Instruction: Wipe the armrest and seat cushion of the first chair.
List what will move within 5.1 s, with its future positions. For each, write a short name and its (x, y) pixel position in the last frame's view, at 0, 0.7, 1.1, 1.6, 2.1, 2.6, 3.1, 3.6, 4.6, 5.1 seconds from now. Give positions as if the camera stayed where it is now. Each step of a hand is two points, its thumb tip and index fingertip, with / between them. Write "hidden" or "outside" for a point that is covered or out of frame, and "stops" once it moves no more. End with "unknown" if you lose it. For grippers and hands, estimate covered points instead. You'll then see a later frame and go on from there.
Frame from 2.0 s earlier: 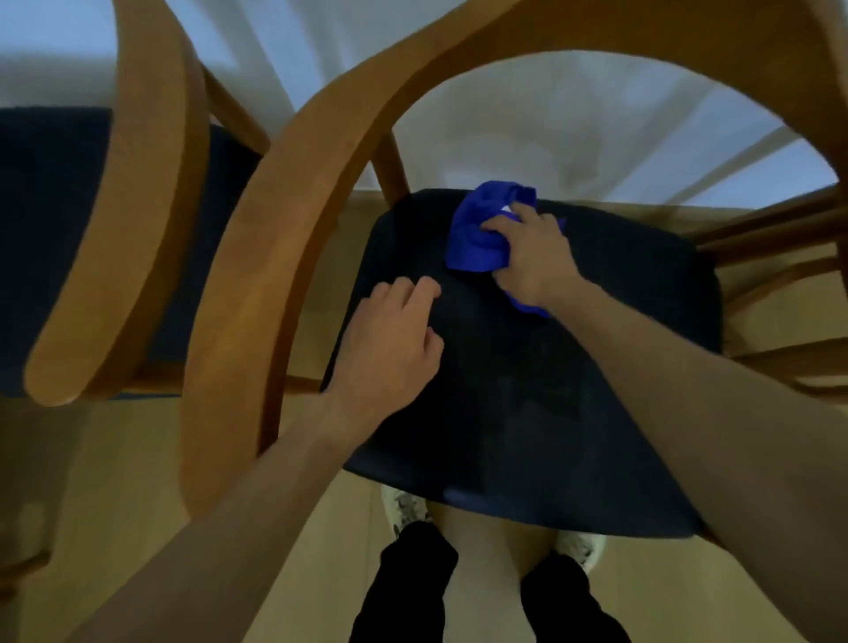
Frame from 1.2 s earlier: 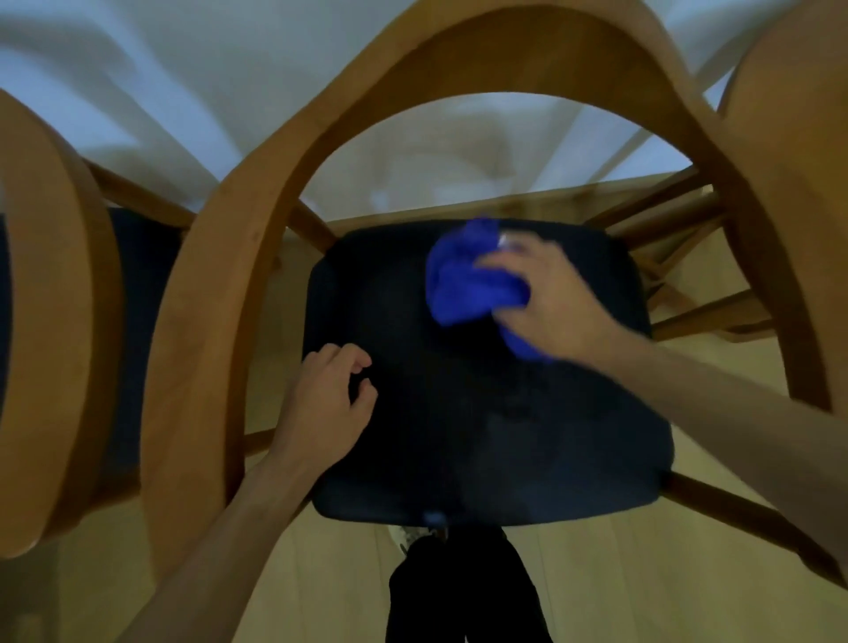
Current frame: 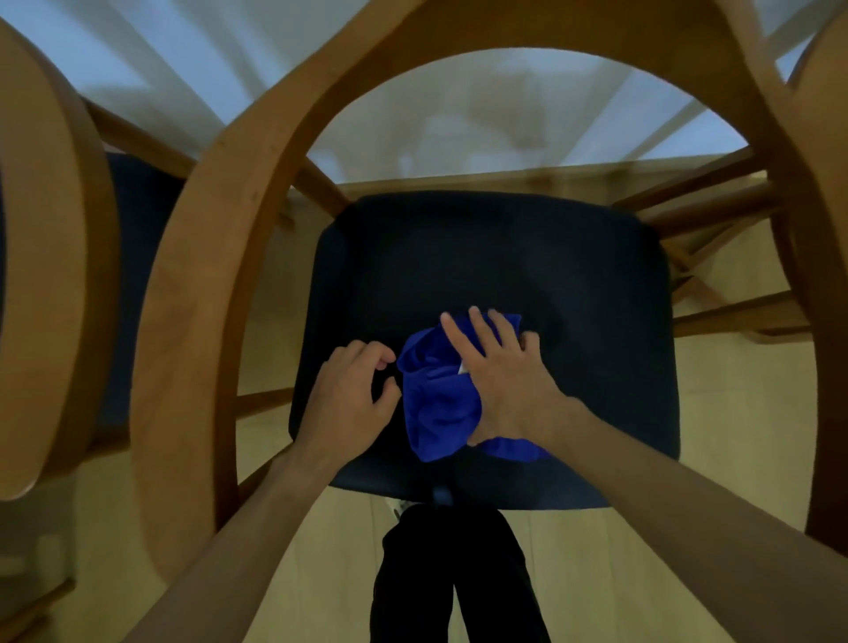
blue cleaning cloth: (458, 388) (537, 203) (506, 340) (563, 295) (517, 294) (585, 204) (520, 331) (557, 288) (581, 373) (477, 549)
left hand: (393, 378)/(393, 360) (394, 373)/(381, 349) (451, 355)/(444, 329) (464, 356)/(460, 330) (451, 351)/(448, 325) (476, 312)/(475, 284) (462, 290)/(463, 260) (426, 380)/(424, 358) (408, 527)/(413, 501) (436, 535)/(445, 516)
right hand: (464, 442)/(449, 313) (541, 229)/(535, 169) (506, 372)/(485, 325) (558, 317)/(583, 255) (522, 342)/(510, 287) (579, 226)/(589, 181) (525, 382)/(508, 336) (561, 328)/(570, 262) (570, 411)/(595, 356) (478, 593)/(477, 533)

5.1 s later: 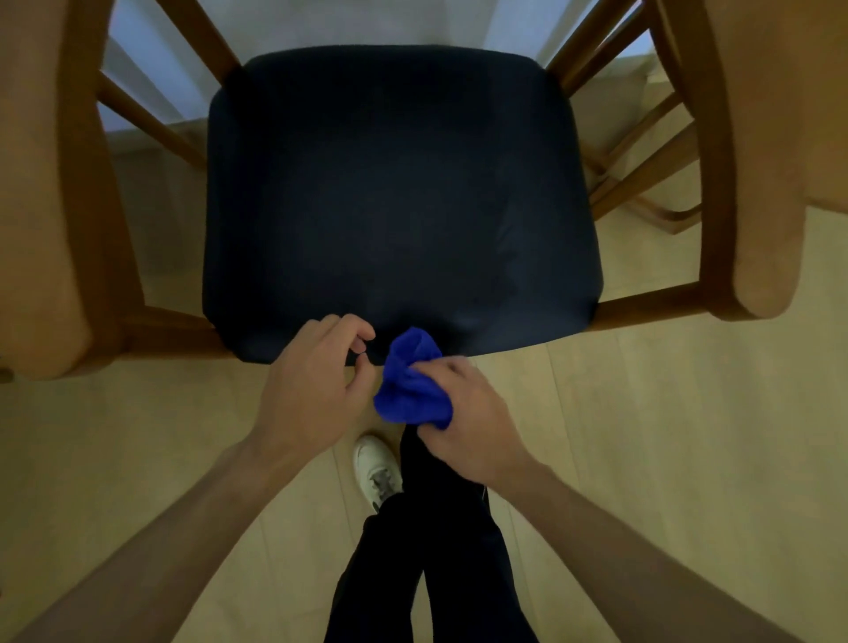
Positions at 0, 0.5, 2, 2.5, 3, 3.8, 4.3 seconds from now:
blue cleaning cloth: (413, 382) (494, 259) (583, 224) (502, 355) (534, 252) (531, 212) (517, 53)
left hand: (364, 358)/(371, 337) (370, 336)/(371, 305) (442, 342)/(449, 306) (472, 356)/(483, 301) (516, 258)/(519, 229) (539, 247)/(576, 173) (520, 67)/(534, 18)
right hand: (419, 422)/(412, 367) (482, 304)/(495, 250) (563, 273)/(600, 218) (496, 395)/(511, 334) (549, 286)/(562, 240) (685, 62)/(711, 9) outside

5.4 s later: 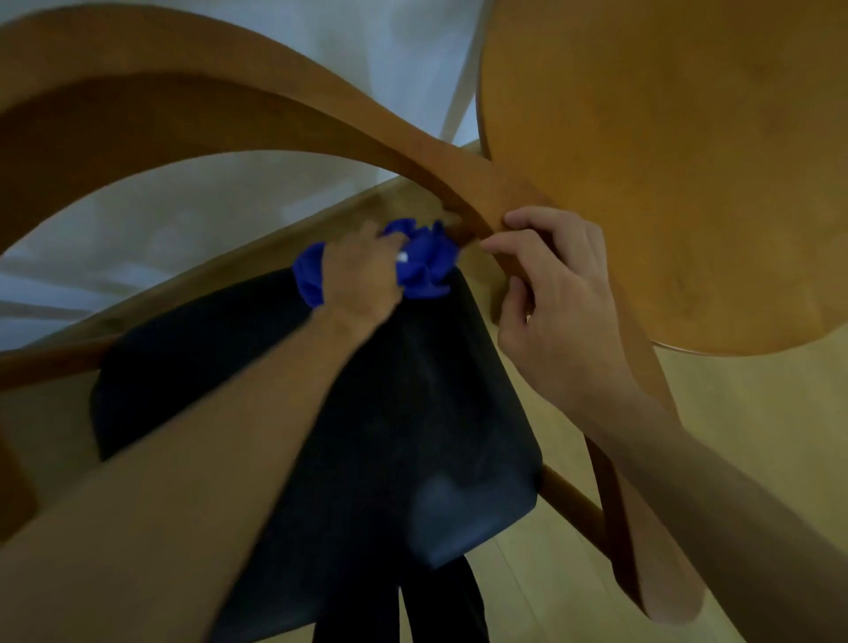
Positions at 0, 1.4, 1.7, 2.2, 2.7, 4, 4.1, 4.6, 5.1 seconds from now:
blue cleaning cloth: (384, 262) (400, 243) (405, 263) (468, 346) (506, 474) (506, 531) (495, 463) (491, 486) (482, 507)
left hand: (397, 276)/(396, 245) (430, 257)/(423, 234) (439, 284)/(438, 272) (510, 383)/(510, 357) (529, 506)/(535, 466) (512, 544)/(543, 514) (509, 470)/(528, 427) (511, 552)/(532, 524) (492, 586)/(515, 554)
right hand: (514, 286)/(491, 247) (506, 279)/(494, 279) (495, 285)/(487, 283) (497, 290)/(482, 286) (501, 288)/(489, 282) (584, 641)/(578, 603) outside/(571, 610) (567, 624)/(559, 591) (566, 605)/outside

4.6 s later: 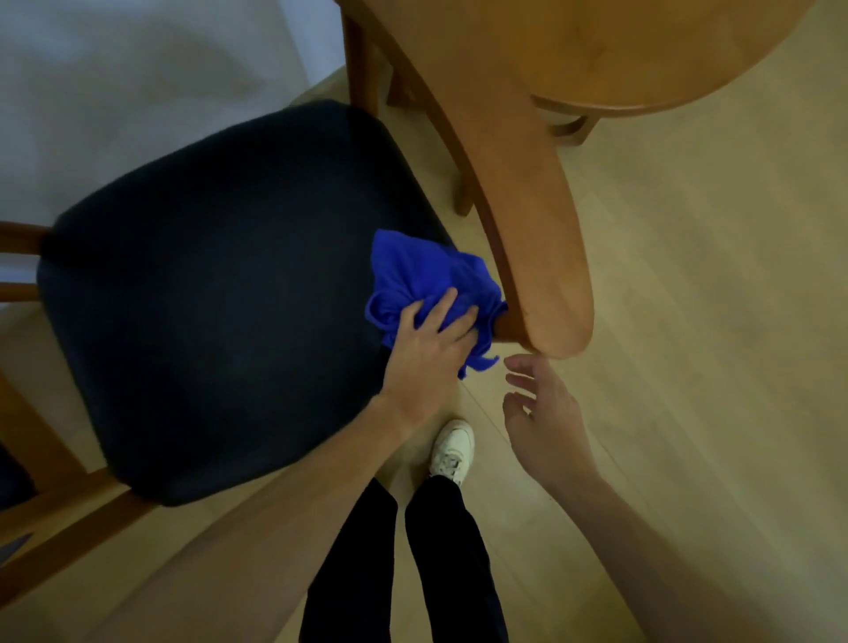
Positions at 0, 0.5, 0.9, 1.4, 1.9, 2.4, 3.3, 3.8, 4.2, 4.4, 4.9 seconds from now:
blue cleaning cloth: (431, 294) (427, 319) (406, 360) (328, 421) (420, 291) (417, 340) (408, 316) (420, 247) (352, 378) (256, 442) (217, 325)
left hand: (458, 351)/(477, 325) (446, 388)/(465, 357) (412, 430)/(432, 404) (306, 509)/(335, 481) (436, 310)/(456, 277) (435, 404)/(450, 381) (427, 332)/(441, 292) (431, 299)/(459, 264) (337, 462)/(358, 434) (228, 524)/(267, 485) (199, 362)/(230, 304)
right hand: (514, 397)/(504, 370) (503, 367)/(512, 413) (505, 362)/(508, 387) (504, 360)/(499, 389) (491, 390)/(489, 368) (508, 368)/(494, 383) (520, 355)/(503, 360) (459, 411)/(455, 387) (451, 399)/(460, 357) (434, 405)/(441, 363) (384, 410)/(387, 373)

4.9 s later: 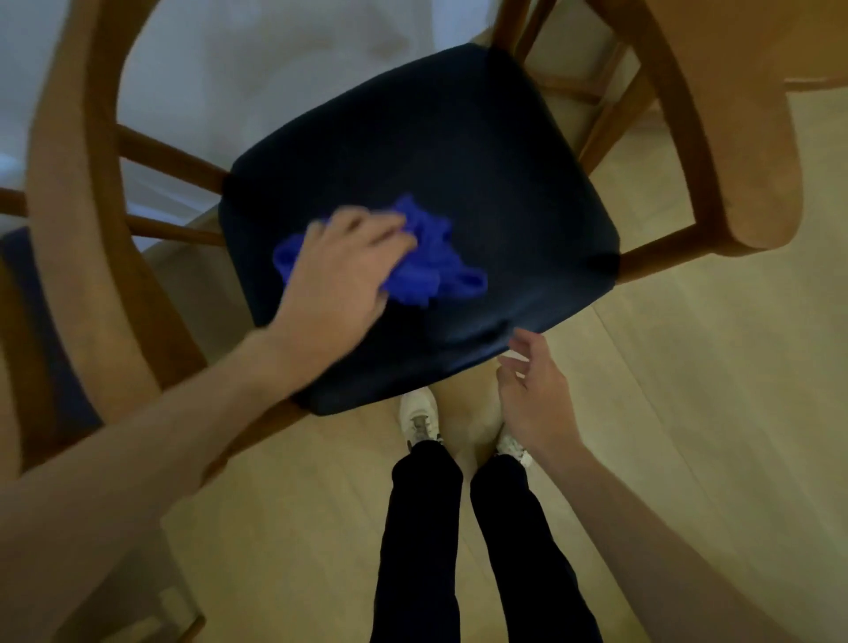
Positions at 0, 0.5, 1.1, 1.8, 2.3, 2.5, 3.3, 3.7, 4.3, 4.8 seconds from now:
blue cleaning cloth: (387, 257) (381, 347) (377, 317) (374, 281) (469, 120) (406, 211) (352, 177) (361, 363) (336, 339) (396, 315)
left hand: (369, 288)/(400, 240) (401, 391)/(409, 362) (365, 315)/(336, 270) (308, 318)/(291, 294) (303, 267)/(288, 264) (285, 307)/(277, 314) (322, 401)/(320, 384) (325, 431)/(327, 409) (332, 472)/(332, 464) (346, 404)/(343, 398)
right hand: (505, 362)/(510, 330) (469, 353)/(476, 321) (396, 327)/(390, 291) (374, 287)/(346, 233) (449, 137)/(467, 80) (401, 246)/(383, 197) (348, 198)/(328, 144) (372, 396)/(329, 392) (363, 382)/(320, 353) (409, 323)/(366, 305)

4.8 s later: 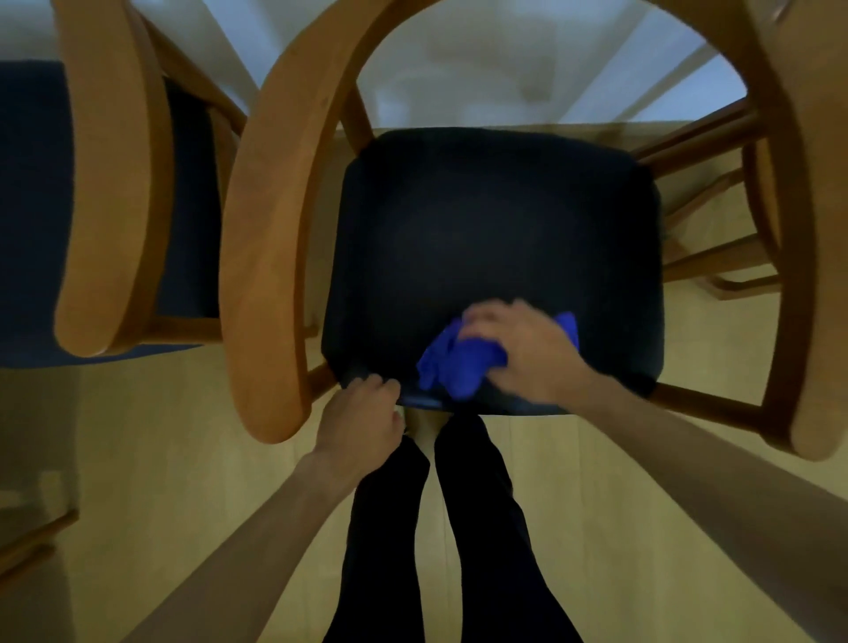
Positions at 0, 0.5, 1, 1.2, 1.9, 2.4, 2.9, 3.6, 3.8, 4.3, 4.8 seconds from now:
blue cleaning cloth: (482, 355) (469, 339) (637, 219) (577, 220) (546, 259) (568, 233) (560, 347) (550, 394) (650, 269) (592, 336) (565, 371)
left hand: (399, 407)/(398, 400) (419, 395)/(420, 386) (458, 349)/(454, 340) (471, 344)/(466, 336) (444, 332)/(443, 321) (482, 300)/(478, 288) (475, 334)/(471, 325) (502, 350)/(499, 337) (524, 304)/(520, 293) (533, 297)/(529, 285) (464, 334)/(460, 321)
right hand: (490, 367)/(459, 333) (488, 401)/(471, 355) (636, 236)/(668, 169) (564, 266)/(580, 200) (545, 282)/(535, 233) (563, 266)/(554, 222) (572, 373)/(548, 333) (547, 427)/(541, 382) (639, 307)/(645, 259) (579, 369)/(579, 324) (560, 403)/(566, 356)

